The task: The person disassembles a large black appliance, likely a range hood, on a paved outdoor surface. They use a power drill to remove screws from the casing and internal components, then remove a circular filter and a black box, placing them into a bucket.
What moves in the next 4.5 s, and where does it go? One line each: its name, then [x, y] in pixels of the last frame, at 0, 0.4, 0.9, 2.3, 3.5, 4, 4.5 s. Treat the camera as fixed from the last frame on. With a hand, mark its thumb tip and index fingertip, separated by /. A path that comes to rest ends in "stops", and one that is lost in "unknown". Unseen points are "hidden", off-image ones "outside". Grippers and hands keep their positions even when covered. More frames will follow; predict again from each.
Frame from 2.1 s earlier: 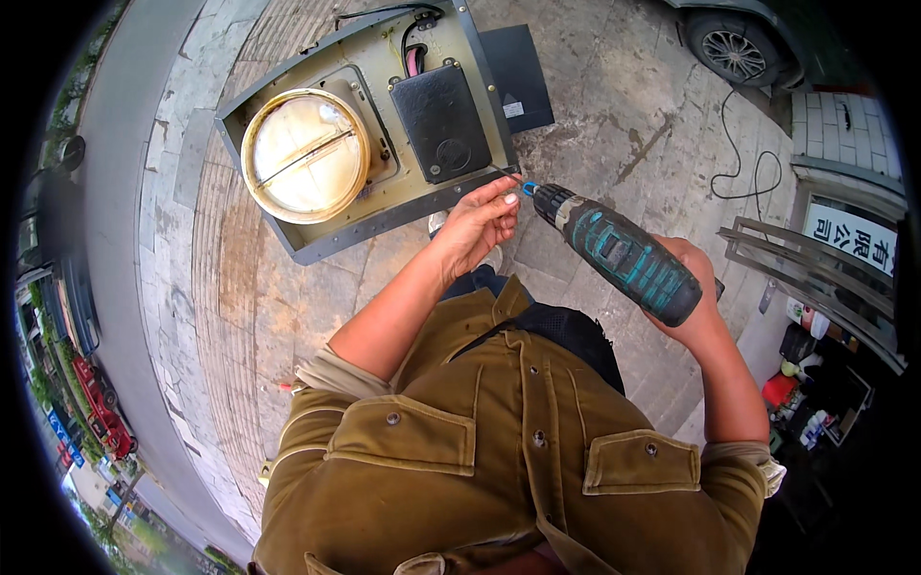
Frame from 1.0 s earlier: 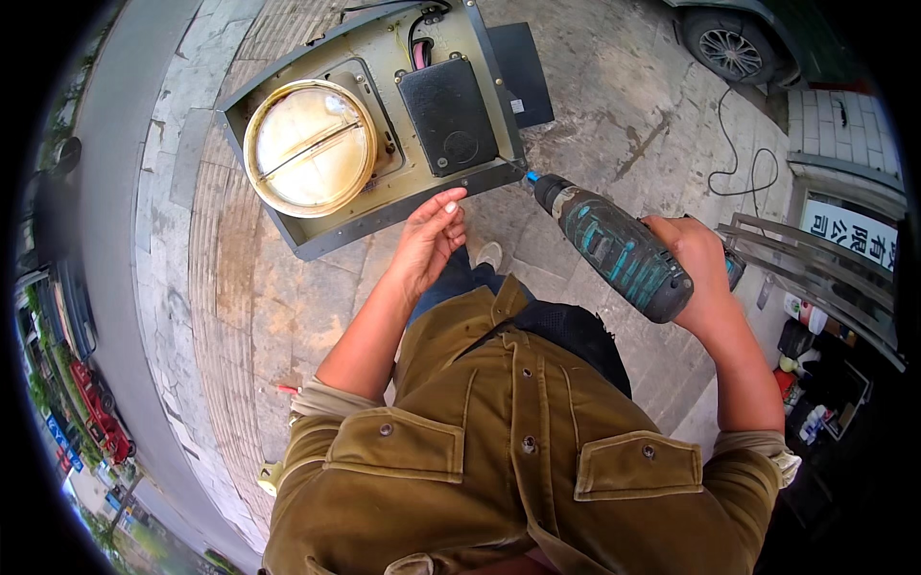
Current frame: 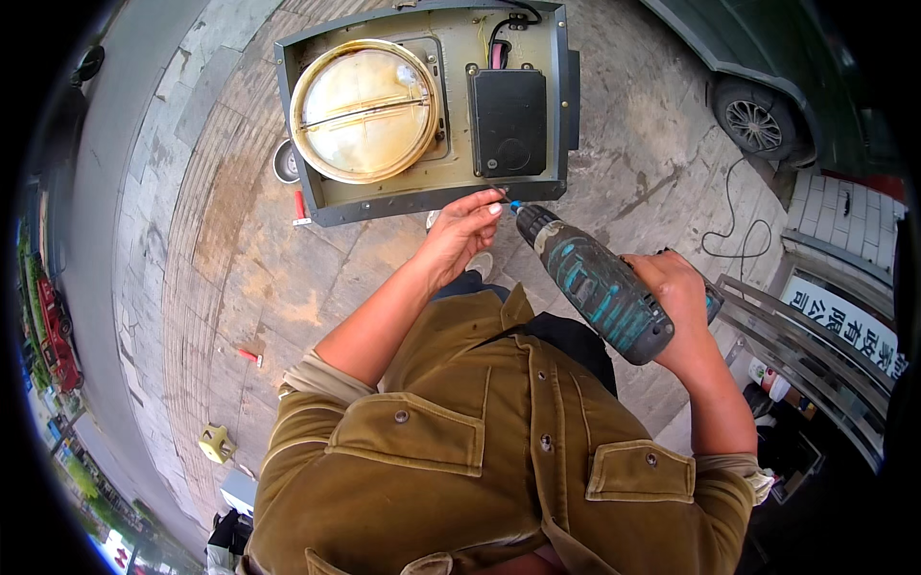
teal and black cordless drill: [593, 285] [583, 275] [588, 273] [644, 137] [594, 103] [599, 132] [596, 114]
left hand: [498, 207]/[505, 198] [495, 204]/[500, 194] [445, 210]/[453, 201] [501, 101]/[500, 94] [480, 104]/[495, 97] [495, 91]/[509, 87] [460, 116]/[475, 107]
right hand: [622, 301]/[622, 266] [612, 293]/[611, 257] [616, 285]/[620, 257] [663, 167]/[665, 148] [628, 125]/[620, 85] [633, 141]/[626, 104] [632, 130]/[630, 94]

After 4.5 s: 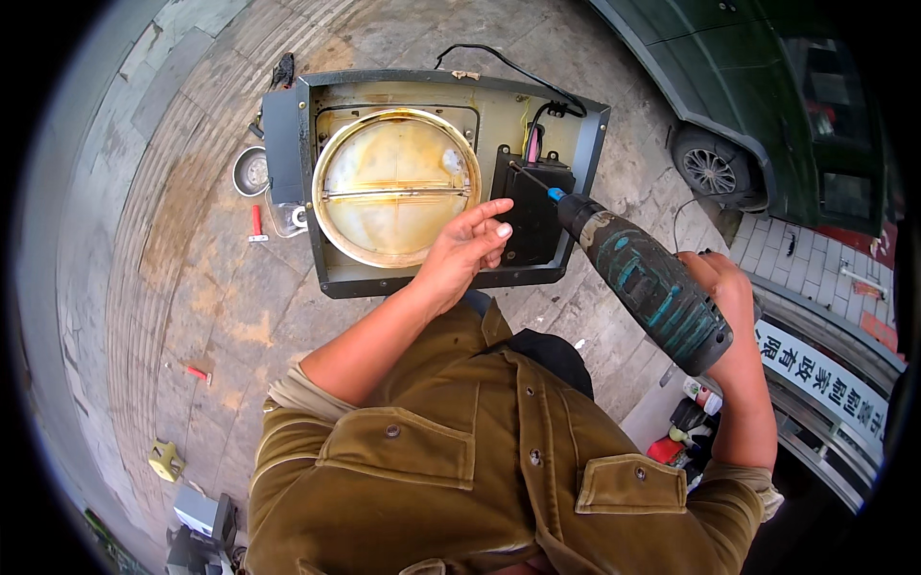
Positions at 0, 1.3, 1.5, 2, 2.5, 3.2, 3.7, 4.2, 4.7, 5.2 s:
teal and black cordless drill: [645, 282] [691, 282] [689, 277] [685, 290] [685, 315] [670, 347] [683, 336] [671, 315] [699, 296] [688, 373]
black rectangular box cover: [532, 214] [532, 214] [532, 214] [535, 219] [536, 230] [522, 236] [483, 256] [339, 303] [202, 358] [214, 231]
left hand: [508, 229]/[512, 208] [527, 222]/[520, 199] [530, 223]/[523, 199] [549, 198]/[544, 164] [560, 220]/[545, 180] [516, 239]/[501, 194] [469, 274]/[433, 268] [307, 375]/[280, 349] [178, 362]/[182, 378] [209, 242]/[203, 251]
right hand: [669, 305]/[675, 274] [699, 301]/[703, 279] [704, 294]/[707, 271] [692, 310]/[695, 290] [684, 333]/[688, 319] [669, 368]/[676, 349] [680, 354]/[689, 343] [667, 341]/[678, 321] [673, 322]/[680, 307] [640, 383]/[642, 365]

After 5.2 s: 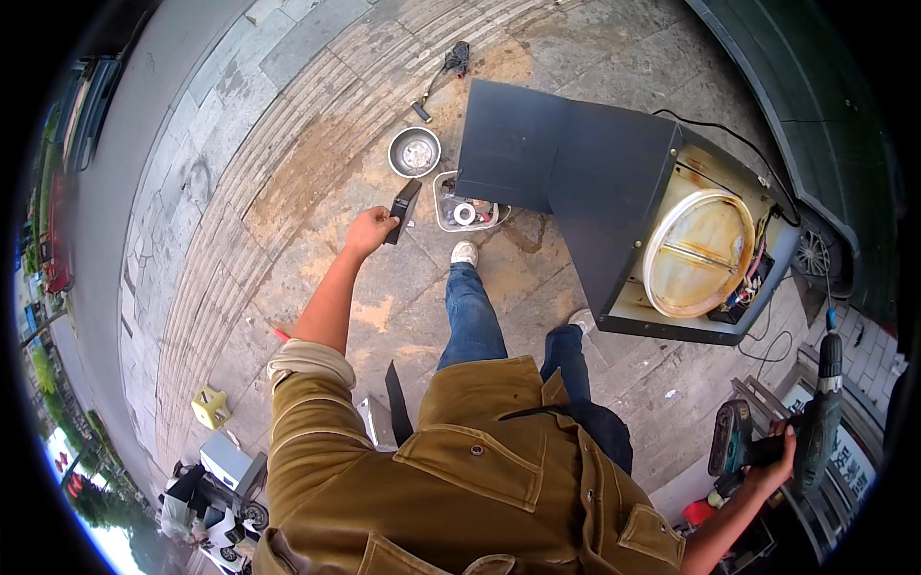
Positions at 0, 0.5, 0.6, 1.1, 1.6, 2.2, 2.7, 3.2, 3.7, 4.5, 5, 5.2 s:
black rectangular box cover: [403, 208] [402, 156] [405, 149] [414, 158] stops
left hand: [397, 220]/[386, 227] [408, 170]/[404, 167] [408, 163]/[405, 160] [411, 172]/[411, 170] [400, 154]/[399, 149] [407, 155]/[406, 153] [438, 181]/[443, 186] [441, 191]/[442, 193] [434, 195]/[438, 190] [432, 192]/[431, 190] [392, 174]/[391, 167] [380, 197]/[381, 192]
right hand: [791, 432]/[791, 421] [729, 449]/[723, 445] [697, 433]/[691, 431] [644, 399]/[638, 402] [625, 392]/[620, 395] [613, 387]/[607, 390] [608, 380]/[604, 384] [605, 377]/[602, 382] [602, 373]/[599, 378] [597, 376]/[594, 380] [605, 393]/[603, 396] [623, 430]/[621, 432]

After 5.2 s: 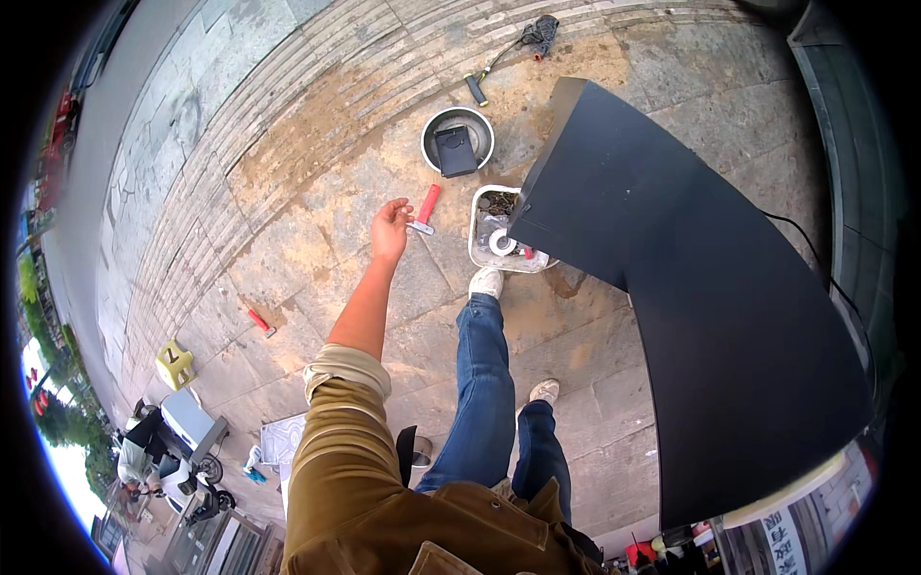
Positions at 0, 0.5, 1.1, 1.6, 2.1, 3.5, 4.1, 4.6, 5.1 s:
teal and black cordless drill: hidden [637, 562] [677, 540] [734, 567] [759, 561] [759, 557] [747, 574] outside outside
left hand: [403, 209]/[406, 201] [361, 295]/[356, 278] [463, 416]/[454, 385] [475, 406]/[466, 377] [549, 486]/[540, 464] [758, 545]/[759, 518] outside/[751, 573] outside outside
right hand: [622, 535]/[619, 535] [626, 559]/[625, 560] [667, 543]/[663, 542] [718, 574]/[726, 564] [741, 572]/[754, 567] [762, 557]/[774, 552] [766, 565]/[769, 563] [758, 569]/[763, 568] [757, 564]/[765, 563]

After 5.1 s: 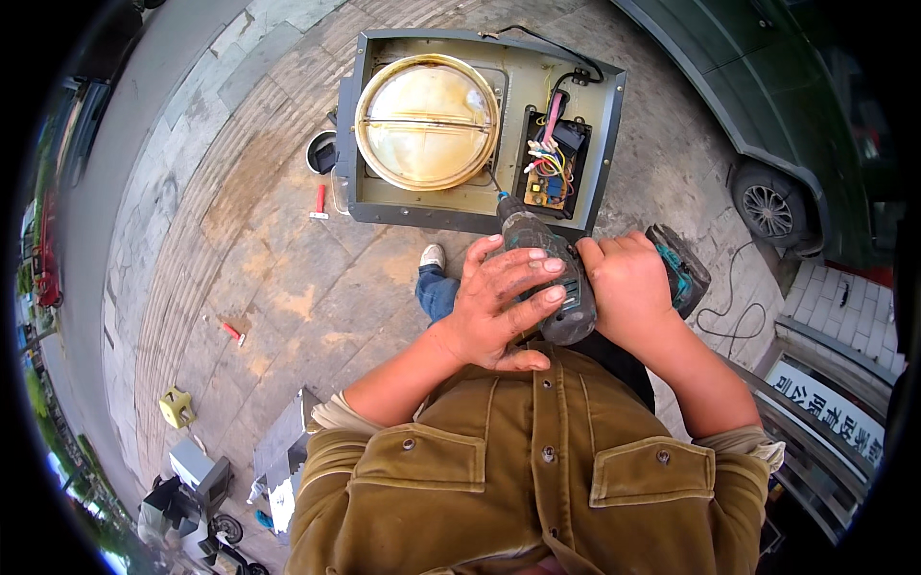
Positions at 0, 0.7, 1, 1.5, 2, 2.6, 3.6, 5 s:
teal and black cordless drill: [547, 264] [616, 171] [608, 141] [587, 113] [593, 109] [597, 84] [378, 93] [354, 148]
left hand: [549, 362]/[558, 285] [419, 203]/[399, 164] [408, 195]/[389, 159] [394, 189]/[375, 156] [348, 182]/[334, 154] [317, 153]/[308, 128] [296, 152]/[290, 131] [278, 179]/[274, 158]
right hand: [591, 280]/[595, 265] [637, 204]/[643, 177] [629, 175]/[633, 152] [625, 140]/[626, 114] [625, 140]/[623, 115] [601, 126]/[596, 93] [408, 96]/[419, 72] [394, 151]/[392, 119]

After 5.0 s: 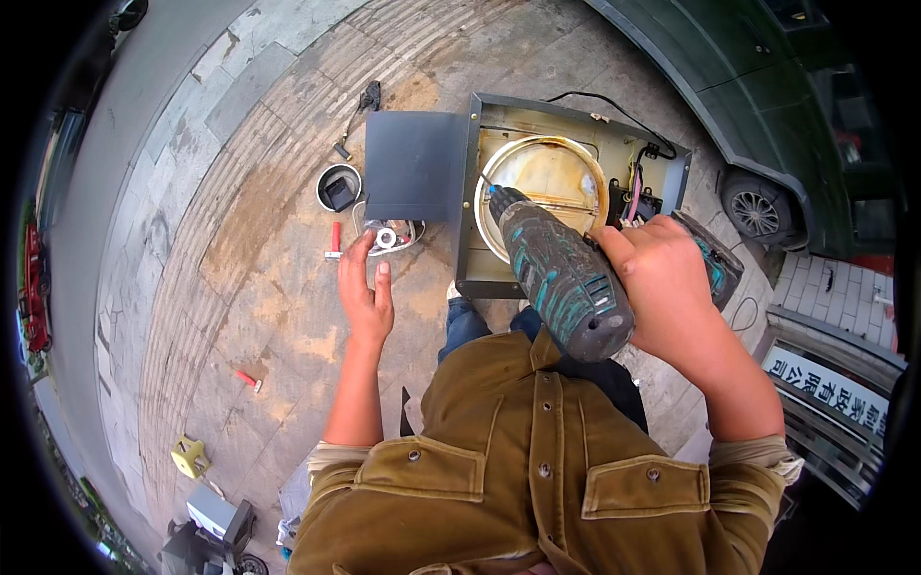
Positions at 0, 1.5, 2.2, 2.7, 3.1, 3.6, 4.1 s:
teal and black cordless drill: [561, 270] [536, 351] [519, 333] [541, 339] [737, 328] [721, 179] [691, 141]
left hand: [383, 261]/[370, 234] [489, 311]/[482, 273] [421, 275]/[425, 253] [406, 285]/[407, 259] [452, 256]/[451, 230] [604, 181]/[594, 162] [596, 183]/[583, 173]
right hand: [607, 281]/[613, 255] [578, 351]/[578, 329] [573, 330]/[575, 323] [580, 349]/[589, 331] [717, 351]/[726, 331] [697, 195]/[710, 198] [664, 154]/[689, 151]

